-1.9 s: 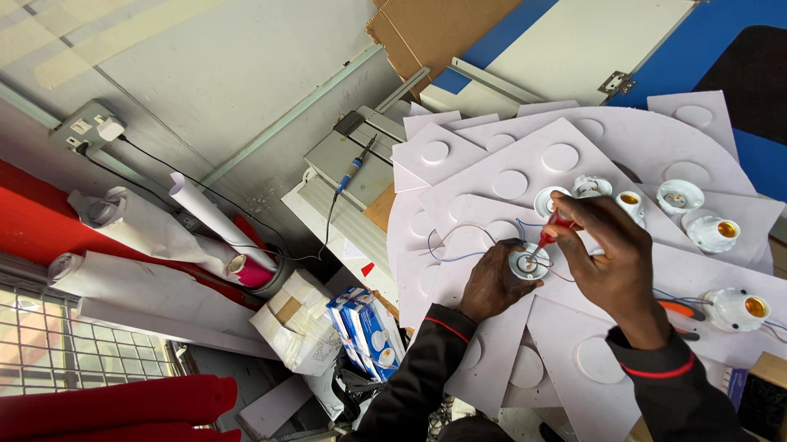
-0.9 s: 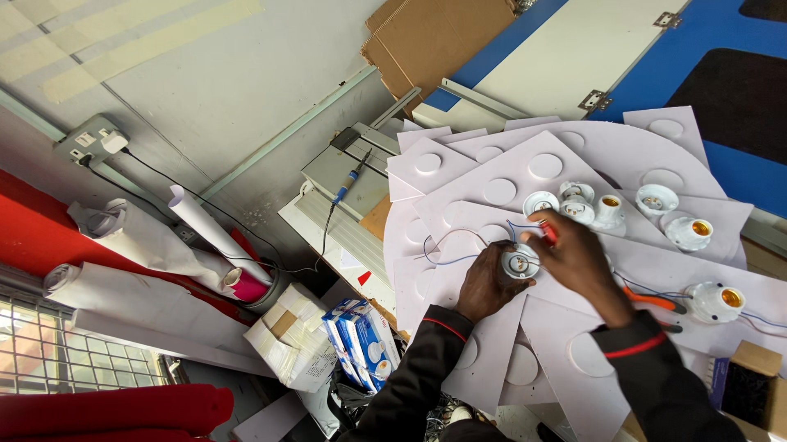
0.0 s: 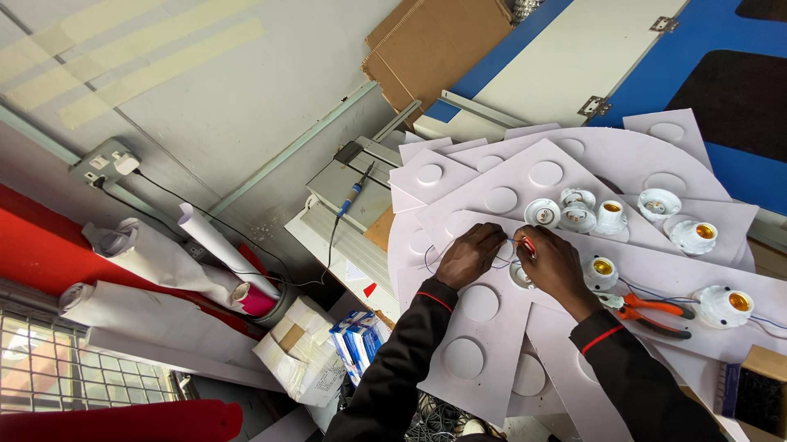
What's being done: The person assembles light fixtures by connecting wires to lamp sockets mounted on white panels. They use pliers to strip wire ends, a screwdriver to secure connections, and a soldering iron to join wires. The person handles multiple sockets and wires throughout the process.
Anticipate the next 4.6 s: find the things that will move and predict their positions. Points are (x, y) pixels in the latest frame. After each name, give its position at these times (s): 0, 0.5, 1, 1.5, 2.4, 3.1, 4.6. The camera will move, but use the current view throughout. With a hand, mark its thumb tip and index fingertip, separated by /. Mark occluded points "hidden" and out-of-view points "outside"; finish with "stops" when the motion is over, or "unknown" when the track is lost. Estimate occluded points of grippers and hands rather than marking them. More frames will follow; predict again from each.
red-handled screwdriver: (529, 246) (528, 248) (543, 241) (559, 237) (553, 244) (563, 251) (617, 268)
white lamp socket: (521, 274) (520, 273) (526, 270) (532, 260) (530, 271) stops
blue and brown wire pair with loose ends: (433, 258) (433, 257) (453, 254) (453, 254) (441, 257) (453, 260) (453, 260)
blue and brown connecting wire pair: (509, 243) (510, 245) (523, 244) (539, 249) (548, 274) (541, 258) hidden
left hand: (500, 243)/(505, 238) (504, 246)/(505, 243) (535, 292)/(522, 224) (537, 277)/(522, 247) (513, 245)/(524, 246) (533, 288)/(526, 235) (537, 285)/(519, 232)
right hand: (521, 249)/(517, 240) (518, 250)/(511, 238) (527, 242)/(521, 236) (542, 236)/(539, 229) (532, 253)/(528, 245) (545, 266)/(542, 250) (541, 271)/(532, 263)

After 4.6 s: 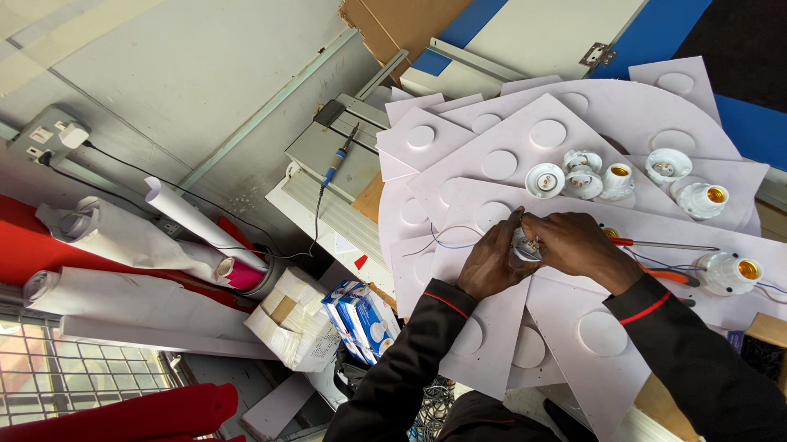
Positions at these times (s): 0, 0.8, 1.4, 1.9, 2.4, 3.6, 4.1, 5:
red-handled screwdriver: (627, 242) (549, 246) (560, 240) (634, 202) (607, 215) (573, 214) (567, 213) (561, 218)
blue and brown connecting wire pair: hidden (567, 220) (544, 244) (566, 232) (566, 232) (566, 232) hidden hidden
left hand: (541, 261)/(523, 206) (543, 266)/(524, 217) (543, 268)/(522, 223) (546, 263)/(525, 227) (548, 263)/(524, 228) (547, 263)/(526, 232) (535, 257)/(534, 230) (533, 254)/(535, 243)
right hand: (544, 246)/(534, 237) (545, 250)/(547, 250) (544, 248)/(543, 243) (590, 177)/(584, 181) (569, 196)/(564, 197) (584, 158)/(581, 168) (552, 211)/(554, 203) (548, 221)/(546, 212)

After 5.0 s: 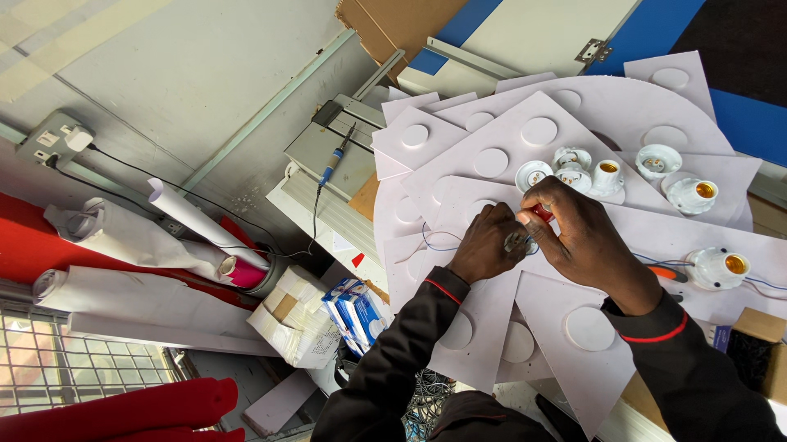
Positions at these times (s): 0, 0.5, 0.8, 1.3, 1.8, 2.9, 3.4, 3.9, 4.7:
red-handled screwdriver: (539, 214) (545, 213) (545, 211) (512, 202) (506, 199) (511, 199) (518, 203) (523, 213) (524, 210)
left hand: (521, 250)/(524, 239) (506, 248)/(519, 229) (527, 235)/(531, 238) (522, 226)/(524, 233) (516, 222)/(521, 229) (516, 227)/(522, 230) (534, 272)/(529, 209) (527, 265)/(525, 209) (528, 265)/(525, 210)
right hand: (527, 216)/(525, 207) (533, 221)/(532, 208) (537, 219)/(527, 200) (547, 240)/(539, 244) (537, 239)/(541, 241) (523, 198)/(506, 152) (514, 209)/(496, 179) (529, 212)/(508, 179) (529, 203)/(515, 158)

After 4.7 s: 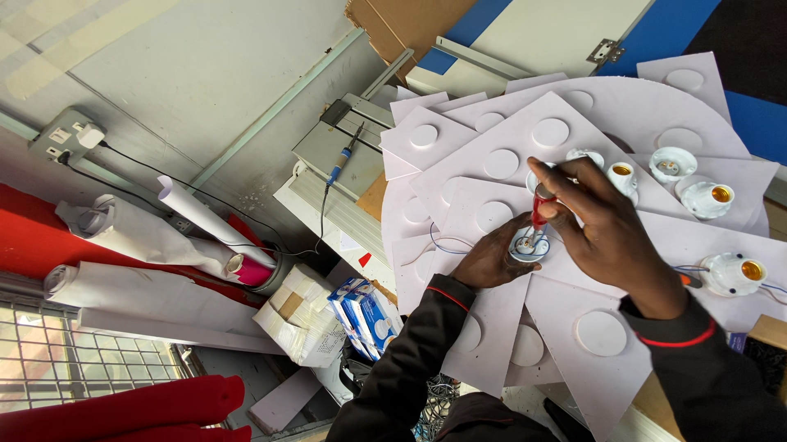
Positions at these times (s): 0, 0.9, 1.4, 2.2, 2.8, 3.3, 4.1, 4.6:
red-handled screwdriver: (540, 212) (540, 221) (539, 219) (548, 215) (706, 184) (602, 200) (645, 232) (645, 232)
white lamp socket: (529, 246) (529, 246) (529, 247) (527, 246) (527, 243) (524, 240) (526, 240) (532, 229)
blue and brown wire pair with loose ends: (449, 244) (449, 244) (449, 244) (449, 244) (449, 244) (449, 244) (434, 248) (476, 233)
left hand: (540, 268)/(537, 212) (540, 267)/(538, 213) (539, 269)/(535, 212) (538, 269)/(532, 214) (540, 270)/(535, 219) (537, 264)/(526, 218) (500, 247)/(502, 225) (467, 232)/(474, 231)
right hand: (545, 205)/(531, 160) (550, 226)/(528, 182) (540, 226)/(529, 188) (548, 212)/(543, 186) (739, 167)/outside (599, 206)/(585, 187) (521, 264)/(521, 213) (530, 251)/(531, 208)

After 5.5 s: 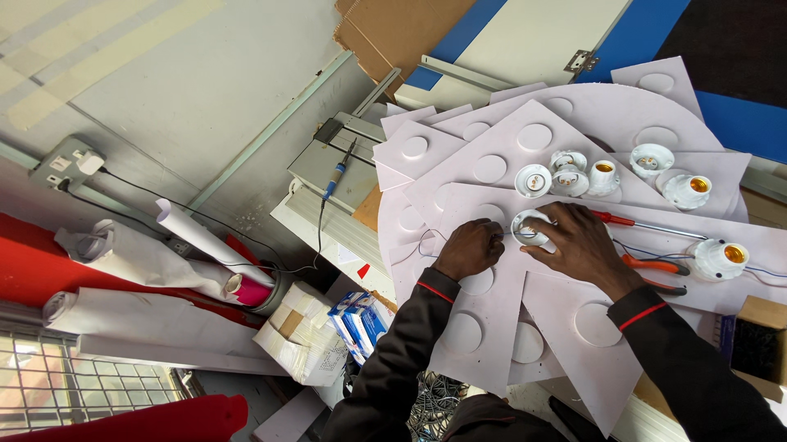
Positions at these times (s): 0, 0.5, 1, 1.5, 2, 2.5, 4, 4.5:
white lamp socket: (531, 228) (528, 225) (495, 215) (486, 217) stops
blue and brown wire pair with loose ends: (432, 243) (429, 243) (412, 238) stops
blue and brown connecting wire pair: hidden hidden (517, 222) (504, 223) (509, 223) (512, 225) (539, 228) (539, 228)
left hand: (497, 245)/(498, 243) (504, 229)/(511, 212) (476, 221)/(487, 208) (469, 220)/(476, 207) (487, 228)/(475, 198) (491, 233)/(488, 199) (495, 239)/(468, 190) (491, 239)/(481, 204)
right hand: (526, 248)/(527, 224) (524, 246)/(523, 208) (525, 224)/(526, 220) (509, 227)/(511, 227) (515, 223)/(510, 225) (512, 225)/(506, 223) (502, 229)/(496, 198) (501, 230)/(495, 201)

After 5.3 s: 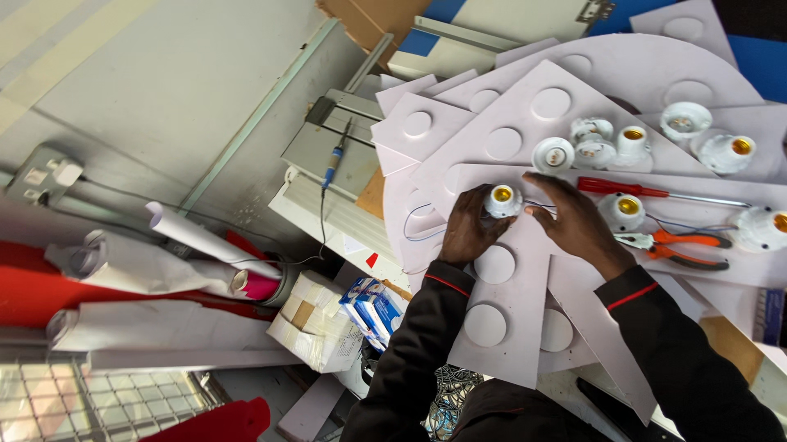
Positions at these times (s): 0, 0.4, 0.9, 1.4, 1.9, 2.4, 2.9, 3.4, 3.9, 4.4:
white lamp socket: (503, 200) (504, 201) (505, 202) (504, 204) (502, 204) (498, 202) (498, 202) (497, 202) (499, 202) (518, 179)
small black screw: hidden hidden hidden outside (660, 256) (503, 215) hidden hidden hidden (540, 247)
left hand: (515, 220)/(498, 187) (513, 219)/(494, 187) (512, 221)/(495, 188) (513, 222)/(494, 191) (511, 223)/(495, 191) (509, 225)/(492, 190) (505, 224)/(492, 187) (504, 223)/(491, 188) (510, 219)/(494, 187) (518, 212)/(496, 160)
right hand: (529, 211)/(523, 179) (682, 191)/(674, 185) outside outside (655, 250)/(650, 237) (509, 212)/(502, 207) (497, 214)/(496, 216) (503, 214)/(497, 213) (532, 222)/(528, 221) (517, 187)/(523, 171)

